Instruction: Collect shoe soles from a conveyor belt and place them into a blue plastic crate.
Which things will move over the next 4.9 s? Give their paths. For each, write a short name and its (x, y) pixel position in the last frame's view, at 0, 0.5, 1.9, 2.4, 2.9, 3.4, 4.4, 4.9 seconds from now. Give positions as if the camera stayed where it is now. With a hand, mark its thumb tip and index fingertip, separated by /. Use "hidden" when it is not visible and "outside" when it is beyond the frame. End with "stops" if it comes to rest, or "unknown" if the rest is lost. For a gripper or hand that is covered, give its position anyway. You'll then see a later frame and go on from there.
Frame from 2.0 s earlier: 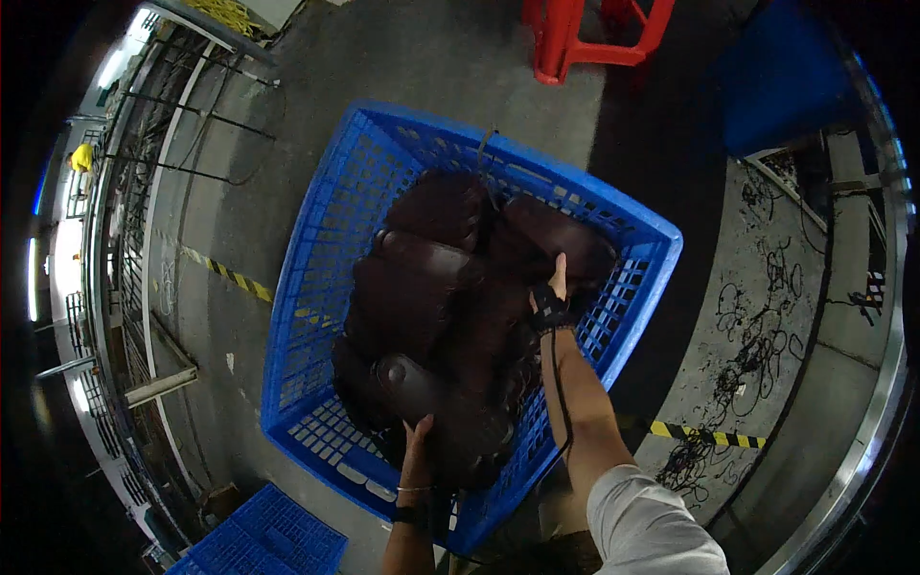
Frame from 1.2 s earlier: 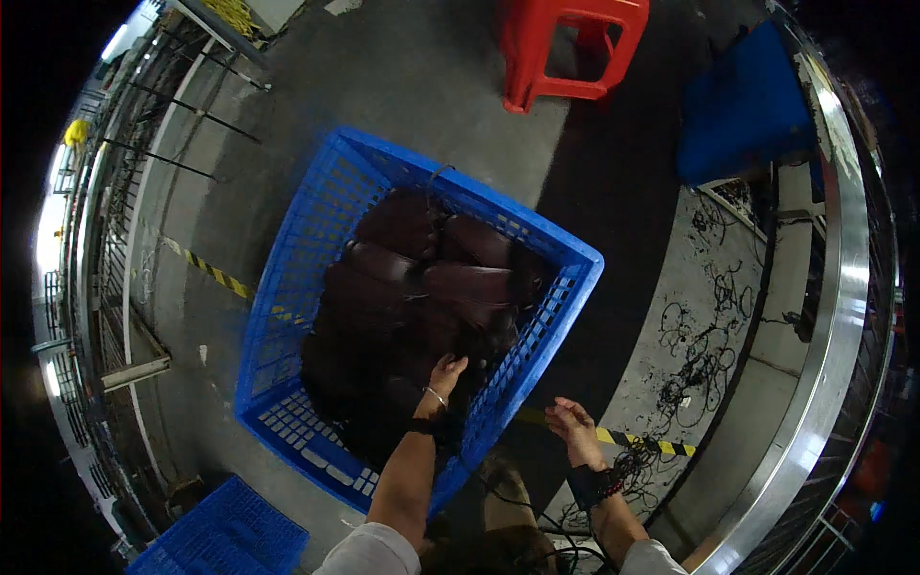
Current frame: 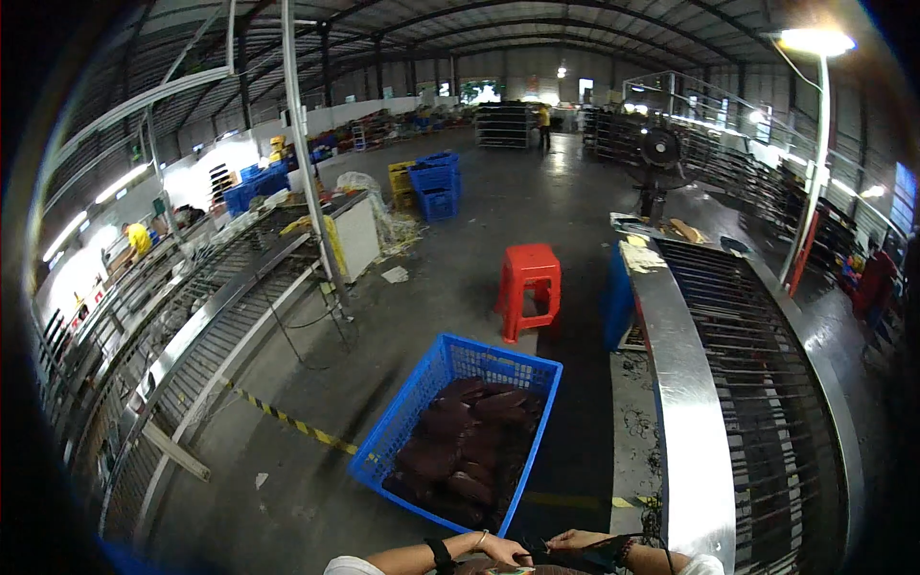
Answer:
blue snack packet: hidden hidden hidden hidden hidden outside outside (714, 573)
left hand: (523, 571)/(527, 567) outside outside outside outside outside (653, 569)/(654, 568) (707, 567)/(706, 571)
right hand: (557, 551)/(554, 556) outside outside outside outside outside outside outside

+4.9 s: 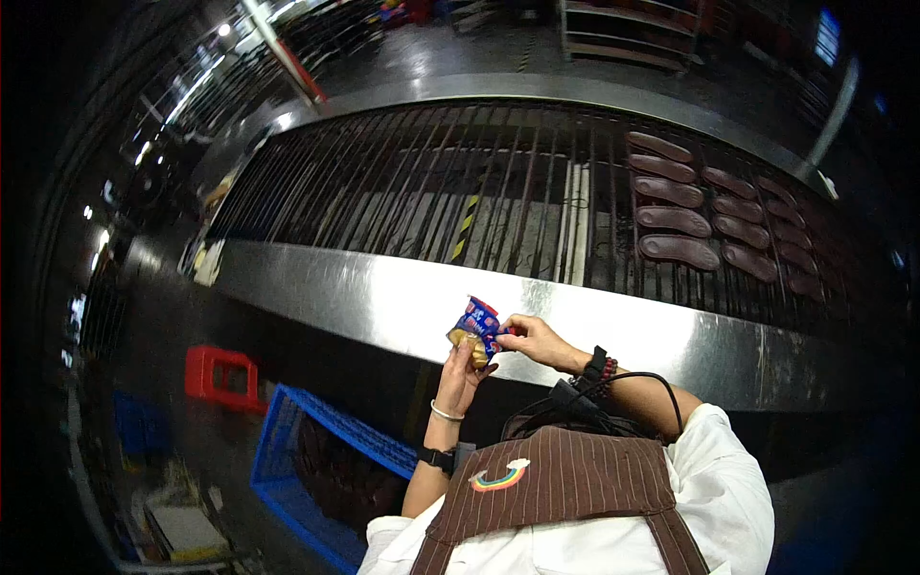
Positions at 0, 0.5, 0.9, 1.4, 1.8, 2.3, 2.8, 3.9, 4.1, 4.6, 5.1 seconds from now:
blue snack packet: (476, 332) (462, 347) (473, 349) (507, 343) (519, 344) (528, 348) (491, 334) (434, 323) (437, 324) (410, 330) (419, 342)
small yellow biscuit: hidden hidden hidden hidden hidden hidden hidden (446, 311) (450, 307) (425, 293) hidden
left hand: (462, 343)/(474, 336) (451, 358)/(457, 345) (466, 366)/(471, 353) (505, 357)/(505, 348) (520, 353)/(511, 345) (527, 353)/(521, 343) (482, 337)/(481, 330) (423, 327)/(428, 324) (426, 329)/(432, 327) (398, 340)/(409, 334) (404, 348)/(416, 343)
right hand: (496, 340)/(495, 337) (488, 343)/(486, 337) (487, 337)/(486, 344) (516, 349)/(517, 338) (533, 346)/(532, 338) (539, 352)/(541, 344) (502, 341)/(508, 330) (442, 318)/(451, 309) (445, 315)/(453, 306) (427, 291)/(425, 291) (276, 485)/(250, 472)

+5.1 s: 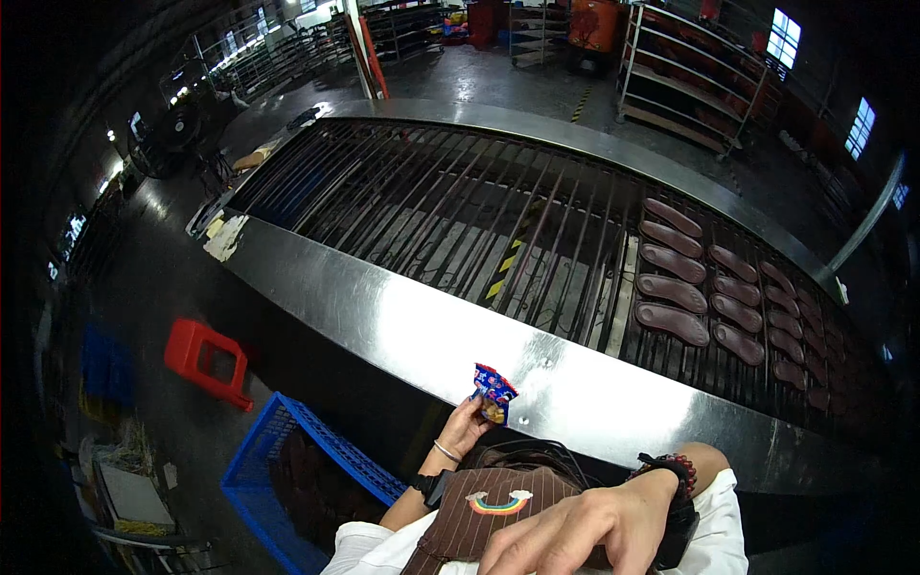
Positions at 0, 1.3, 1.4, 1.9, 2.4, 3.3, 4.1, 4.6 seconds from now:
blue snack packet: (493, 392) (500, 406) (504, 403) (507, 458) (501, 469) hidden hidden hidden
stack of brown shoe soles: (671, 323) (671, 323) (671, 323) (671, 323) (671, 323) (671, 323) (562, 350) (556, 354)
stack of brown shoe soles: (673, 217) (673, 217) (673, 217) (673, 217) (673, 217) (673, 217) (673, 217) (584, 222)
left hand: (476, 397)/(488, 393) (486, 411)/(488, 406) (484, 428)/(486, 426) (479, 503)/(491, 508) (498, 471)/(498, 464) (511, 465)/(513, 463) (596, 316)/(594, 326) (605, 298)/(600, 303)
right hand: outside (507, 410)/(496, 392) (510, 406)/(499, 388) (518, 461)/(494, 444) (522, 486)/(504, 469) (559, 444)/(549, 444) (667, 229)/(669, 223) (630, 205)/(638, 201)

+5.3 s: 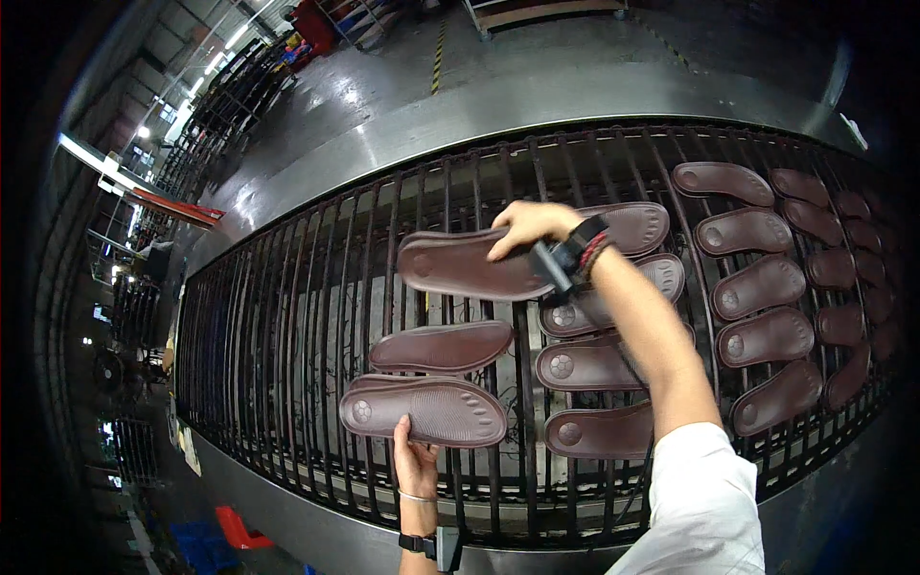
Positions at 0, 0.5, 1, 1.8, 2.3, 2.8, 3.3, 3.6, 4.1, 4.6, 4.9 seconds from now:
stack of brown shoe soles: (423, 411) (450, 408) (432, 324) (579, 487) (531, 498) hidden hidden hidden outside outside outside
stack of brown shoe soles: (474, 264) (592, 226) (605, 239) (643, 349) (536, 503) outside hidden hidden outside outside outside
left hand: (406, 419)/(412, 410) (419, 411)/(427, 400) (397, 324)/(408, 325) (557, 474)/(560, 459) (535, 477)/(527, 450) outside outside outside outside outside outside
right hand: (497, 259)/(500, 241) (609, 230)/(612, 206) (630, 264)/(626, 227) (650, 329)/(637, 304) (616, 433)/(597, 389) (526, 494)/(465, 497) outside outside outside outside outside

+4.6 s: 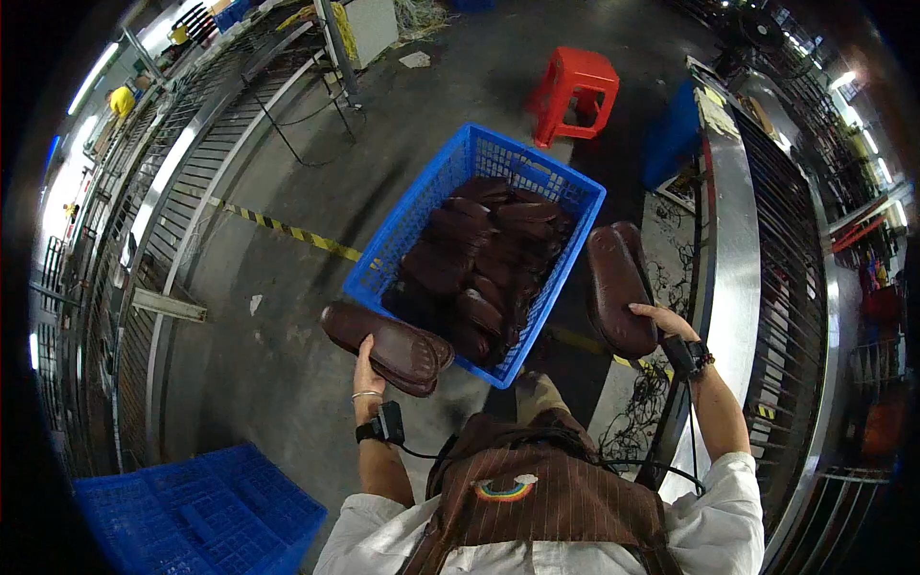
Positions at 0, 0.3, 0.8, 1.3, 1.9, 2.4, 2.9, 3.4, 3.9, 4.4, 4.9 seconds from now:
stack of brown shoe soles: (384, 346) (456, 311) (505, 282) (495, 293) (505, 324) (490, 328) (490, 336) (487, 327) (487, 337) (491, 339) (474, 334)
stack of brown shoe soles: (621, 289) (563, 194) (517, 213) (503, 206) (495, 211) stops
left hand: (370, 336)/(376, 333) (447, 304)/(452, 304) (503, 291)/(502, 296) (488, 313)/(474, 314) (489, 320)/(478, 319) (477, 317)/(459, 310) (476, 325)/(463, 313) (479, 318)/(470, 302) (478, 326)/(460, 310) (471, 346)/(453, 347) (497, 355)/(502, 354)
right hand: (635, 306)/(631, 304) (574, 252)/(570, 249) (541, 265)/(545, 256) (530, 275)/(526, 259) (542, 301)/(536, 277) (511, 277)/(509, 253) (512, 296)/(515, 265) (508, 308)/(497, 303) (509, 327)/(501, 318) (501, 348)/(507, 326) (484, 338)/(487, 312)

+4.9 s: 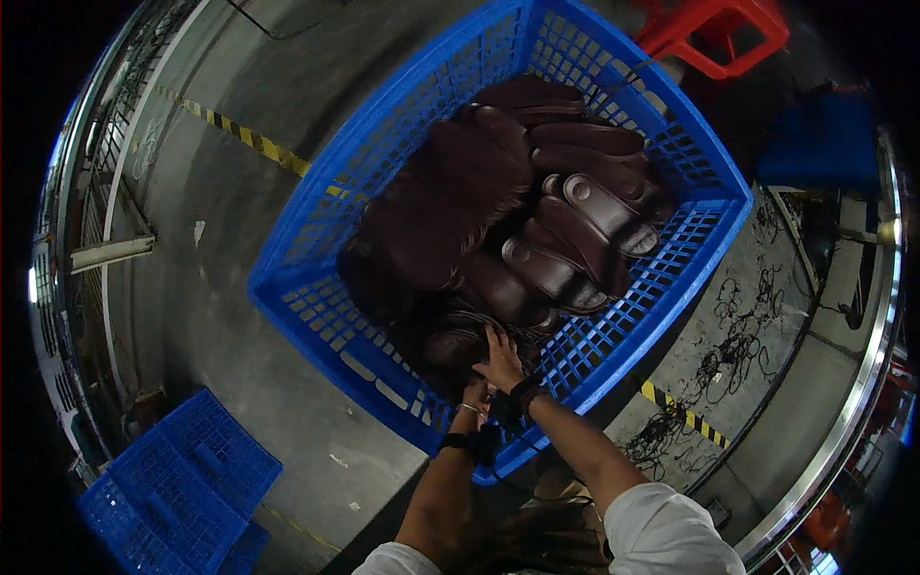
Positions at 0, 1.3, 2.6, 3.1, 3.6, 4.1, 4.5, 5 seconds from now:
stack of brown shoe soles: (463, 346) hidden hidden hidden hidden (476, 332) stops
left hand: (489, 383)/(497, 379) outside/(737, 553) outside outside outside outside outside (631, 552)/(613, 470)
right hand: (475, 366)/(489, 322) outside outside outside outside outside outside outside/(669, 560)

